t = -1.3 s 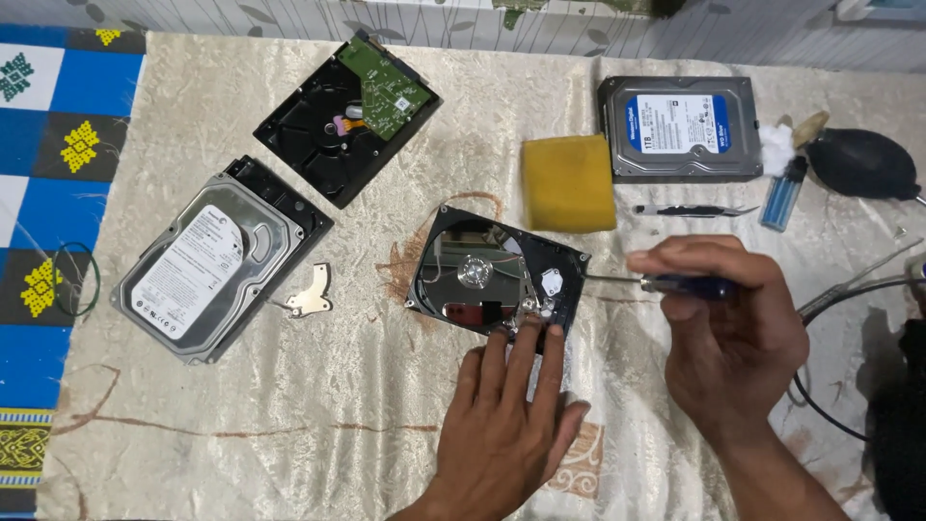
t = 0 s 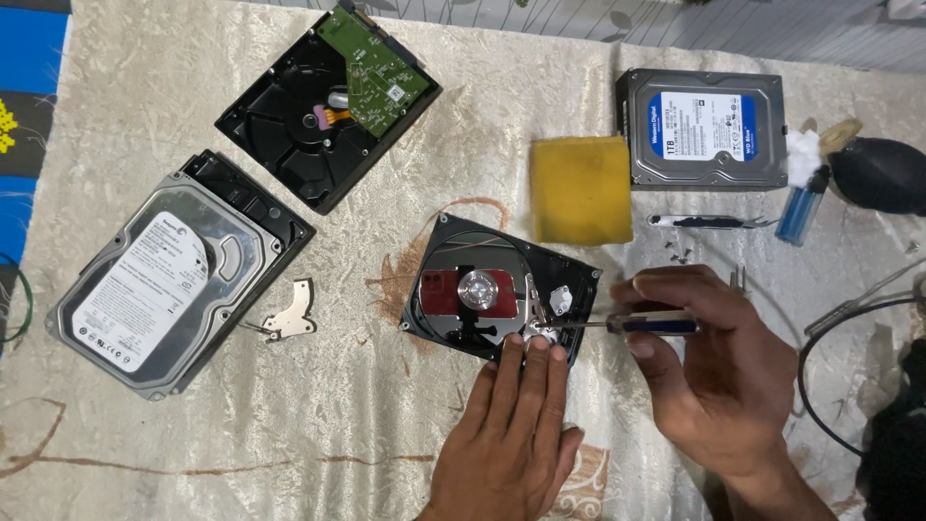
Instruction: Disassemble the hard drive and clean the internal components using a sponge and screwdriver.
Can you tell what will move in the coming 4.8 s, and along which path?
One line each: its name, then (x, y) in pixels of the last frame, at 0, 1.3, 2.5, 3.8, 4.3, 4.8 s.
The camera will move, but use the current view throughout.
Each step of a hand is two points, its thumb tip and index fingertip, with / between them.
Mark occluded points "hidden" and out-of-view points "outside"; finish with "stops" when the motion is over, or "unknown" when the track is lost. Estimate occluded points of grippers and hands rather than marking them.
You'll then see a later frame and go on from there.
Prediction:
screwdriver with dark blue handle and long metal shaft: (631, 323) (655, 379) (653, 422) stops
slim blue precision screwdriver: hidden (702, 342) (642, 331) (572, 324) (571, 323) (555, 323)
right hand: (631, 336)/(652, 288) (642, 404)/(669, 408) (671, 352)/(673, 322) (590, 352)/(582, 312) (576, 344)/(590, 311) (599, 324)/(566, 328)

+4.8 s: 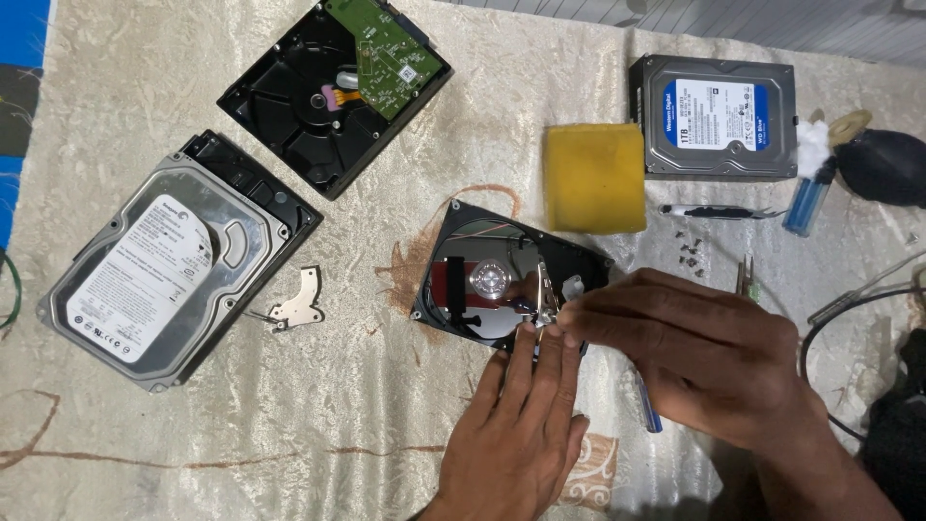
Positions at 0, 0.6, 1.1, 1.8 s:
right hand: (603, 320)/(570, 323) (583, 318)/(572, 297) (615, 317)/(583, 299) (631, 299)/(568, 307)

